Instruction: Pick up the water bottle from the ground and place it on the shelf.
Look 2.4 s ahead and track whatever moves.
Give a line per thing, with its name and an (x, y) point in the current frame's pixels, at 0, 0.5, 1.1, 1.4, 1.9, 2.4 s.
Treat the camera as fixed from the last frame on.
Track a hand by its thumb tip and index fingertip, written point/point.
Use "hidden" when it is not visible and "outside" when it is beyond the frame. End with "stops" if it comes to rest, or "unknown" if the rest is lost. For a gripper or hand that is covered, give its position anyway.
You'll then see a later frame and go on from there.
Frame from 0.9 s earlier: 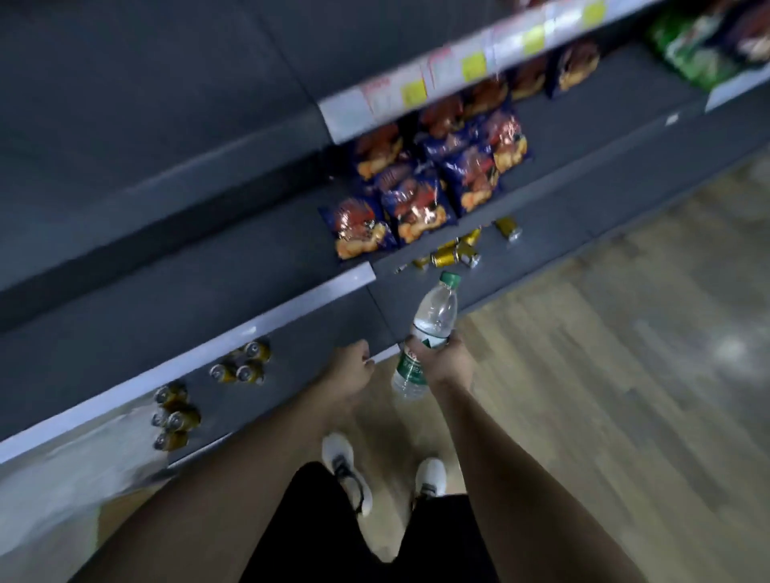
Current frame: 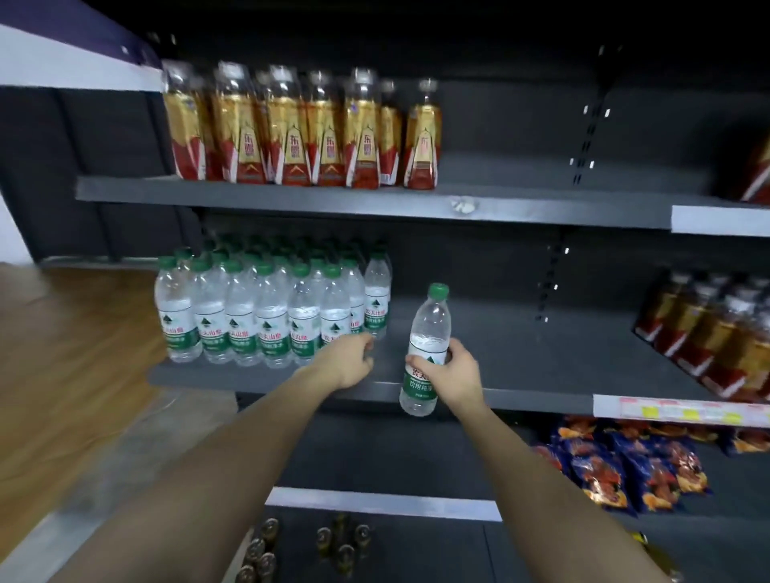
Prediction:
clear water bottle with green cap: (426, 351) (384, 320) (386, 323) (383, 317) (379, 306) (379, 303)
left hand: (370, 357)/(370, 348) (358, 299)/(354, 293) (397, 320)/(386, 270) (392, 311)/(383, 265) (392, 300)/(382, 255) (380, 302)/(379, 258)
right hand: (408, 362)/(427, 350) (369, 335)/(386, 320) (385, 352)/(398, 330) (391, 353)/(396, 322) (386, 340)/(393, 316) (383, 336)/(385, 319)

